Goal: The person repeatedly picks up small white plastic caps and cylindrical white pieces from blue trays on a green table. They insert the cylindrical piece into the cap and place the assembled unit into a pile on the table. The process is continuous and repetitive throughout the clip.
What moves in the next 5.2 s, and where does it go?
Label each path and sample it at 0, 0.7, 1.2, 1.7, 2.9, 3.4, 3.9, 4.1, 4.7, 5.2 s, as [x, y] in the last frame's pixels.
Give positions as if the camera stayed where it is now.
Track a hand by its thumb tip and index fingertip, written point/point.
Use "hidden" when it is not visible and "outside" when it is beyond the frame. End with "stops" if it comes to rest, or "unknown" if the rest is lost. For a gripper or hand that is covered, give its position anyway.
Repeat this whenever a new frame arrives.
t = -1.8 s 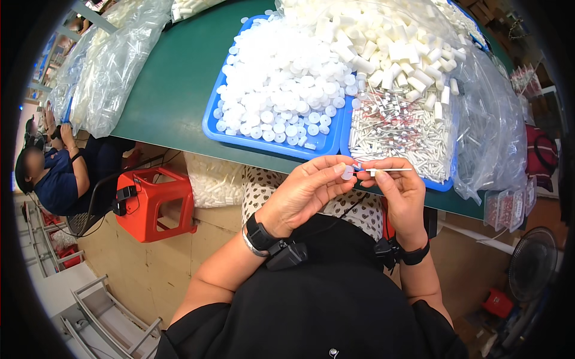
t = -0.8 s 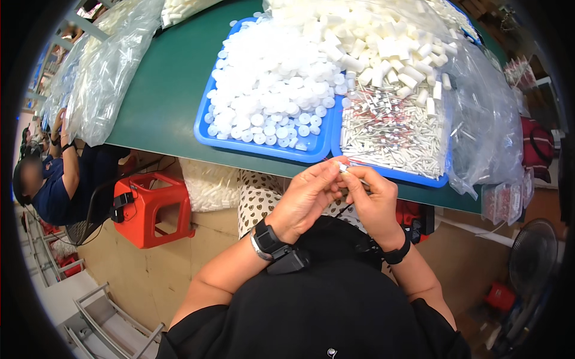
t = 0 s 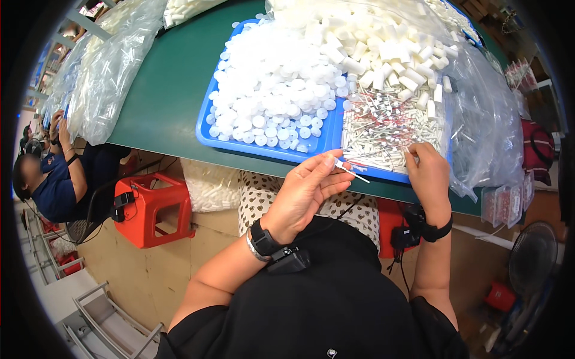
translucent white round cap: [336, 162] [334, 152] [350, 164] [341, 164] [351, 181] [339, 182] [332, 178] [331, 178] [326, 179] [336, 193]
thin white pin with wires: [352, 172] [352, 161] [358, 170] [355, 176] [369, 207] [369, 202] [364, 190] [364, 189] hidden hidden
small white sleeve: hidden [374, 170] [360, 172] [354, 175] hidden hidden hidden hidden hidden hidden
white foam cylinder: [431, 109] [431, 109] [431, 109] [431, 108] [360, 195] [358, 190] [349, 184] [349, 183] [341, 179] [349, 194]
clear plastic tube: hidden hidden hidden hidden hidden [460, 129] [443, 164] [375, 187] [360, 181] [352, 194]
left hand: [328, 157]/[340, 153] [327, 149]/[338, 143] [346, 164]/[355, 156] [335, 159]/[348, 157] [349, 177]/[360, 175] [353, 189]/[357, 179] [348, 173]/[357, 182] [349, 170]/[357, 179] [345, 178]/[348, 172] [359, 205]/[367, 167]
right hand: [411, 153]/[413, 152] [380, 175]/[379, 169] [370, 169]/[360, 168] [429, 114]/[436, 110] [366, 194]/[360, 191] [455, 135]/[462, 135] [433, 160]/[440, 148] [378, 197]/[381, 179] [360, 195]/[363, 178] [350, 199]/[347, 186]

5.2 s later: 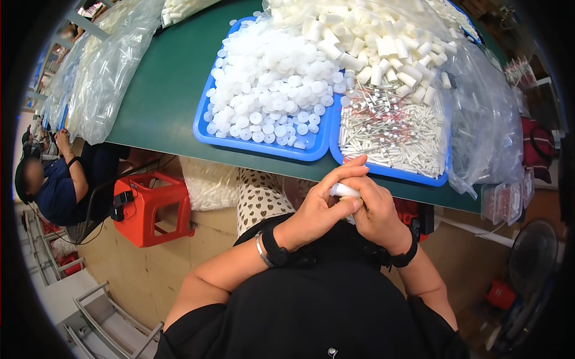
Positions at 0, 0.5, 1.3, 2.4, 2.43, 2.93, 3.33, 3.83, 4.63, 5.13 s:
translucent white round cap: [333, 189] [332, 183] [322, 174] [311, 194] [310, 195] hidden hidden hidden hidden hidden
white foam cylinder: [346, 190] [342, 183] [327, 181] [311, 199] [310, 200] hidden hidden hidden hidden hidden
clear plastic tube: [349, 191] [346, 184] [332, 181] [318, 200] [317, 201] hidden hidden hidden hidden hidden
translucent white round cap: hidden hidden hidden hidden hidden hidden hidden hidden [317, 145] [331, 162]
thin white pin with wires: hidden hidden hidden hidden hidden hidden hidden [413, 149] [390, 154] [378, 158]
left hand: [357, 201]/[364, 164] [334, 170]/[357, 157] [311, 160]/[341, 149] [309, 176]/[333, 187] [307, 176]/[331, 187] [305, 186]/[314, 193] [301, 143]/[301, 134] [307, 146]/[302, 142] [308, 130]/[315, 137] [321, 149]/[336, 152]
right hand: [348, 196]/[345, 183] [341, 188]/[346, 173] [325, 185]/[330, 172] [315, 200]/[312, 189] [317, 200]/[311, 196] [329, 207]/[333, 194] [386, 151]/[380, 148] [413, 149]/[409, 144] [400, 154]/[389, 148] [390, 156]/[382, 151]

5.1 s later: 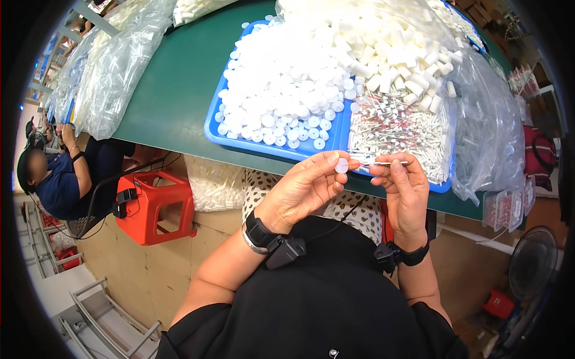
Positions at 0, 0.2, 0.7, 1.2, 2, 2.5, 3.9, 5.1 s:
translucent white round cap: [341, 166] [343, 166] [352, 171] [348, 173] [331, 159] [326, 149] [337, 162] [371, 183]
thin white pin with wires: [386, 163] [387, 166] [361, 174] [353, 177] [346, 171] [346, 159] [352, 173] hidden
small white sleeve: hidden hidden hidden hidden hidden [367, 168] [352, 173] hidden
white foam cylinder: hidden hidden hidden hidden hidden hidden [410, 98] [372, 193]
left hand: [332, 153]/[346, 157] [334, 155]/[346, 155] [343, 166]/[355, 165] [337, 165]/[349, 166] [320, 153]/[338, 151] [318, 146]/[332, 137] [330, 156]/[348, 155] [372, 193]/[382, 168]
right hand: [397, 162]/[390, 157] [395, 167]/[389, 161] [365, 182]/[365, 177] [354, 183]/[354, 178] [369, 150]/[372, 151] [374, 174]/[374, 168] [418, 106]/[412, 95] [379, 193]/[378, 190]

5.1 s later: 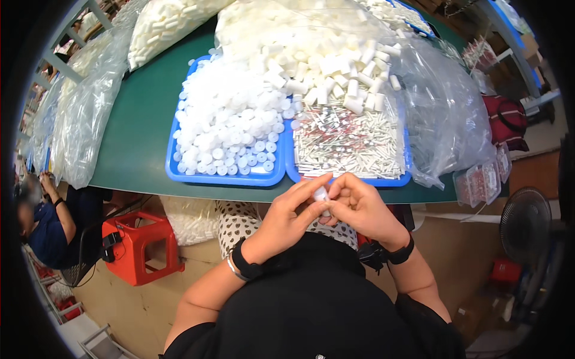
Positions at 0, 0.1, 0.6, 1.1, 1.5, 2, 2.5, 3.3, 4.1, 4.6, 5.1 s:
translucent white round cap: [320, 193] [311, 192] [298, 197] [288, 197] [295, 210] [288, 205] [283, 195] [280, 197] hidden hidden hidden
white foam cylinder: [323, 203] [318, 204] [314, 201] [302, 195] [306, 209] [298, 203] [291, 198] [287, 206] hidden hidden hidden
clear plastic tube: hidden hidden [405, 153] [321, 195] [309, 209] [302, 204] [293, 199] [290, 208] hidden hidden hidden
left hand: [322, 203]/[328, 177] [318, 200]/[319, 175] [310, 191]/[321, 195] [306, 194]/[309, 187] [317, 218]/[323, 182] [287, 193]/[307, 172] [271, 181]/[298, 167] [265, 187]/[293, 178] [277, 182]/[282, 181] [270, 167]/[267, 160] [287, 178]/[304, 169]
right hand: [329, 201]/[329, 198] [364, 175]/[362, 171] [399, 156]/[402, 146] [322, 205]/[322, 190] [310, 213]/[303, 201] [299, 208]/[298, 194] [289, 201]/[289, 189] [289, 197]/[280, 211] [340, 165]/[344, 161] [375, 153]/[375, 147] [340, 168]/[333, 166]

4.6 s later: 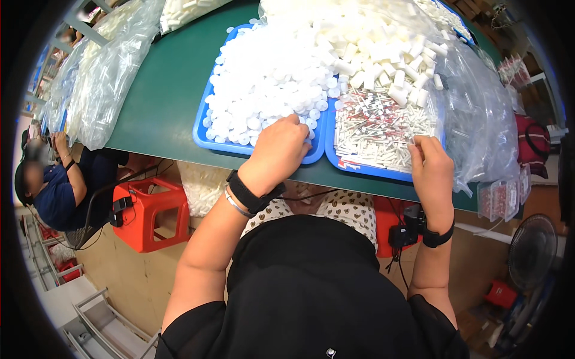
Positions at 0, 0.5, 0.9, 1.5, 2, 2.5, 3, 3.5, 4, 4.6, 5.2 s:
translucent white round cap: hidden [339, 161] [340, 166] [340, 166] [340, 167] [341, 167] [341, 167] [329, 160] [322, 153] [319, 140] [318, 140]
thin white pin with wires: hidden [387, 156] [381, 156] [376, 162] [368, 176] [373, 170] [349, 171] [340, 169] [339, 162] [338, 149] [336, 149]
left hand: [306, 145]/[304, 137] [328, 158]/[344, 152] [330, 159]/[335, 162] [333, 162]/[341, 158] [329, 158]/[341, 159] [330, 160]/[343, 159] [331, 163]/[342, 162] [319, 157]/[331, 157] [315, 149]/[325, 145] [313, 139]/[323, 133] [312, 139]/[319, 133]
right hand: [414, 148]/[415, 142] [384, 156]/[376, 153] [375, 157]/[371, 158] [368, 164]/[368, 162] [357, 177]/[361, 173] [356, 174]/[358, 168] [350, 178]/[352, 175] [347, 168]/[348, 167] [359, 146]/[362, 148] [360, 163]/[360, 154] [362, 162]/[363, 155]

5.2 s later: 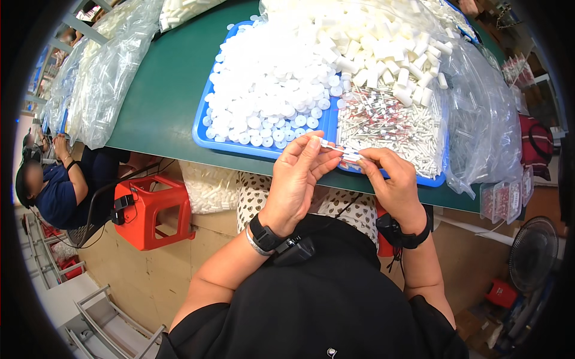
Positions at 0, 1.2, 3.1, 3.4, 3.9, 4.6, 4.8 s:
translucent white round cap: [319, 140] [332, 157] [319, 175] [319, 174] [334, 194] [321, 186] [321, 175]
thin white pin with wires: [338, 149] [347, 173] [351, 186] [353, 182] hidden hidden hidden
small white sleeve: [356, 157] [346, 172] hidden hidden hidden hidden hidden
white foam cylinder: hidden [414, 106] [336, 181] [336, 178] [341, 193] [330, 188] [332, 181]
clear plastic tube: hidden hidden [386, 176] [358, 183] [345, 193] [333, 189] [335, 182]
left hand: [313, 139]/[320, 133] [325, 153]/[341, 149] [337, 168]/[345, 175] [337, 168]/[341, 170] [351, 189]/[365, 170] [324, 167]/[344, 156] [315, 159]/[341, 151]
right hand: [364, 163]/[365, 155] [412, 114]/[412, 108] [398, 171]/[401, 154] [357, 195]/[359, 179] [343, 197]/[343, 187] [327, 190]/[331, 176] [324, 185]/[331, 171]

